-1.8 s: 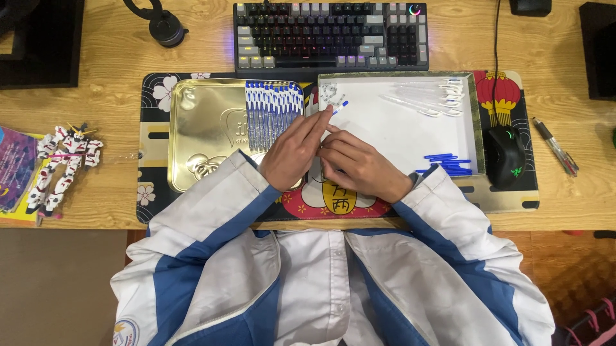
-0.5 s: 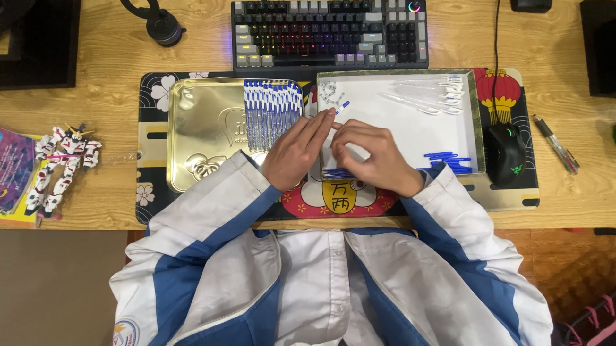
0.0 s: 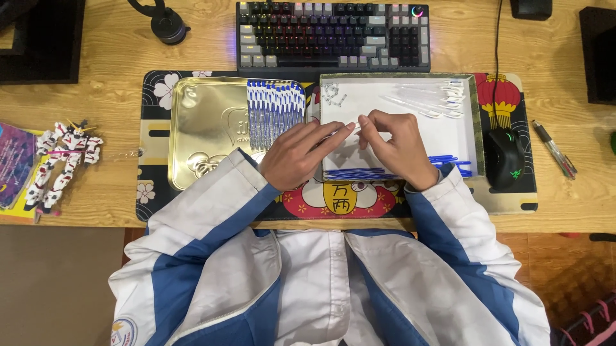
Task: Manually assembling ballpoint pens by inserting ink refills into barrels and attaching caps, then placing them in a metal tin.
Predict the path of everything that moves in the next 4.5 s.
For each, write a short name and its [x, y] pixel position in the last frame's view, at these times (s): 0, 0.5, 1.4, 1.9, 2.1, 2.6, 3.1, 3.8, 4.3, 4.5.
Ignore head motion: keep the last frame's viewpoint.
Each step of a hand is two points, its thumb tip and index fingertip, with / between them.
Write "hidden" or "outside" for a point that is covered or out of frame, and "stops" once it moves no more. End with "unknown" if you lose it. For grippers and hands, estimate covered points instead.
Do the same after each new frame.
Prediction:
clear pen barrel with white clip: [349, 127] [349, 131] [346, 130] [345, 132] [346, 132] [345, 133] [345, 131] [347, 139] [347, 146] [344, 139]
blue pen plunger: [362, 119] [366, 127] [429, 156] [426, 155] [428, 154] [430, 153] [430, 159] hidden hidden hidden
left hand: [326, 142]/[351, 128] [322, 141]/[350, 123] [323, 141]/[345, 123] [322, 142]/[345, 125] [322, 142]/[345, 125] [322, 145]/[343, 125] [322, 143]/[343, 125] [328, 143]/[345, 138] [329, 143]/[341, 145] [323, 138]/[337, 138]
right hand: [361, 114]/[364, 141] [370, 118]/[362, 134] [429, 149]/[426, 142] [430, 153]/[428, 148] [431, 156]/[426, 151] [435, 156]/[432, 153] [433, 155]/[432, 154] [370, 148]/[364, 124] [357, 155]/[351, 145] [359, 150]/[352, 141]

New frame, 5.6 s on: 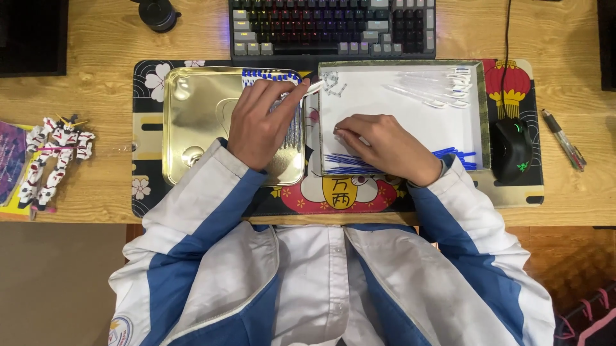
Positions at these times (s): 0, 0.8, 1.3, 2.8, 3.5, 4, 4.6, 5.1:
clear pen barrel with white clip: [308, 91] [309, 91] [311, 92] [435, 72] stops
blue ink refill: [345, 144] [362, 160] [362, 160] [362, 160] [362, 160] [342, 168] [327, 173] [324, 174]
small gray pen tip: hidden [345, 122] [335, 73] [348, 96] stops
left hand: [293, 101]/[308, 84] [293, 102]/[309, 85] [296, 102]/[309, 85] [335, 184]/[341, 161] [333, 181]/[344, 172] [336, 183]/[341, 173] [330, 153]/[335, 147] [262, 87]/[265, 81]
right hand: [339, 131]/[334, 133] [349, 123]/[350, 120] [339, 74]/[351, 84] [453, 78]/[456, 70] [394, 120]/[392, 109] [351, 167]/[346, 161] [343, 174]/[335, 168] [339, 173]/[331, 169]

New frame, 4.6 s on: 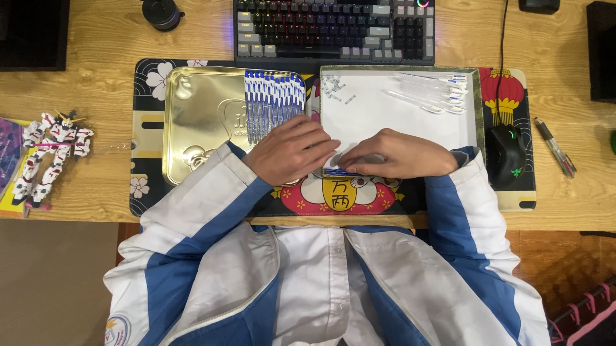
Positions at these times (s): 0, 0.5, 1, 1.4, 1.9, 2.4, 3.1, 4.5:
clear pen barrel with white clip: hidden hidden [247, 107] [247, 107] [247, 104] [248, 105] [229, 90] [331, 108]
blue pen plunger: hidden hidden hidden hidden [247, 73] [248, 74] [240, 71] [345, 96]
left hand: [331, 154]/[337, 148] [267, 88]/[269, 82] [229, 89]/[226, 85] [240, 98]/[232, 101] [245, 100]/[237, 101] [246, 102]/[239, 103] [225, 99]/[217, 96] [320, 132]/[335, 106]
right hand: [345, 175]/[336, 169] [341, 174]/[333, 170] [338, 172]/[328, 167] [342, 161]/[328, 155] [346, 144]/[336, 142] [348, 144]/[337, 141] [348, 142]/[339, 139] [317, 166]/[316, 161]

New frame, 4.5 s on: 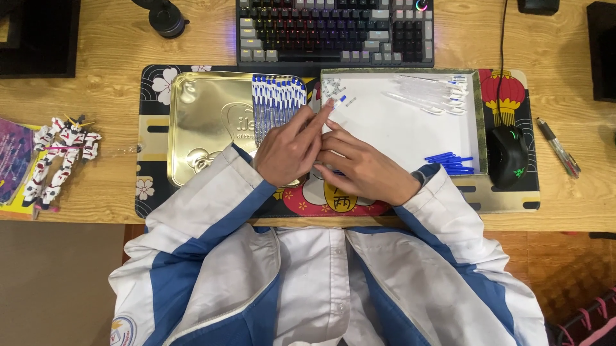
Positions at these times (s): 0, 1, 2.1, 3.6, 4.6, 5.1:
clear pen barrel with white clip: [329, 110] [343, 132] [333, 133] [334, 136] [338, 140] [311, 100]
blue pen plunger: [343, 98] [365, 130] [429, 142] [438, 151] [438, 151] hidden
left hand: [319, 133]/[333, 108] [314, 138]/[347, 123] [310, 139]/[335, 123] [316, 141]/[334, 125] [323, 140]/[332, 139] [309, 118]/[314, 109]
right hand: [316, 167]/[315, 162] [373, 122]/[379, 146] [429, 131]/[426, 131] [429, 129]/[428, 123] [350, 146]/[345, 139] [390, 127]/[382, 118]

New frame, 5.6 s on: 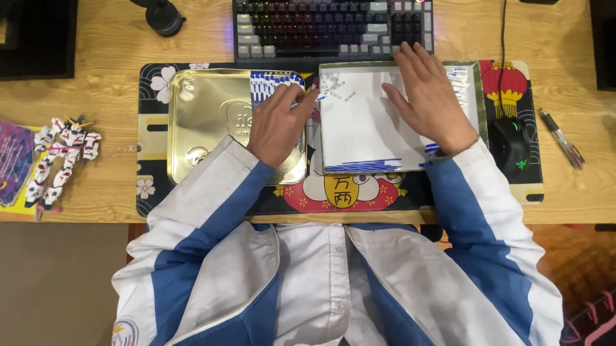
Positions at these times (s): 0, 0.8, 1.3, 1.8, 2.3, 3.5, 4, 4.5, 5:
clear pen barrel with white clip: [314, 94] [315, 89] [319, 81] [338, 84] [339, 85] [342, 93] [372, 100] [420, 101] hidden
left hand: [301, 108]/[313, 89] [306, 99]/[321, 78] [309, 89]/[324, 71] [314, 101]/[337, 76] [314, 105]/[337, 78] [321, 105]/[338, 82] [343, 110]/[349, 99] [313, 94]/[321, 79] [314, 93]/[322, 77]
right hand: [386, 87]/[394, 53] [386, 80]/[393, 48] [386, 84]/[392, 51] [388, 81]/[393, 50] [384, 86]/[391, 51] [389, 83]/[390, 52] [395, 102]/[394, 95] [440, 107]/[445, 100] [384, 97]/[394, 51]

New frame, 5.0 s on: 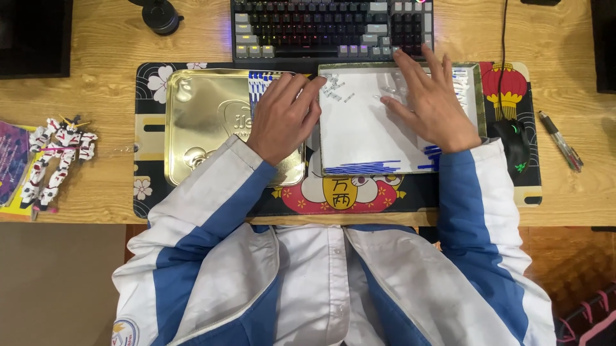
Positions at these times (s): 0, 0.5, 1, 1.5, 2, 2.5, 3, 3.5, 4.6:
blue and white ballpoint pen: hidden hidden hidden hidden hidden hidden [258, 108] [250, 102] [294, 76]
left hand: [314, 95]/[323, 79] [315, 98]/[324, 82] [314, 99]/[325, 78] [313, 101]/[326, 80] [314, 102]/[325, 83] [314, 101]/[324, 85] [250, 68]/[245, 63] [248, 89]/[244, 94] [294, 82]/[298, 66]
right hand: [384, 100]/[395, 53] [387, 96]/[394, 54] [394, 100]/[399, 79] [415, 117]/[412, 102] [443, 116]/[446, 112] [437, 98]/[440, 98] [392, 96]/[401, 52] [391, 88]/[395, 55] [385, 91]/[392, 54]

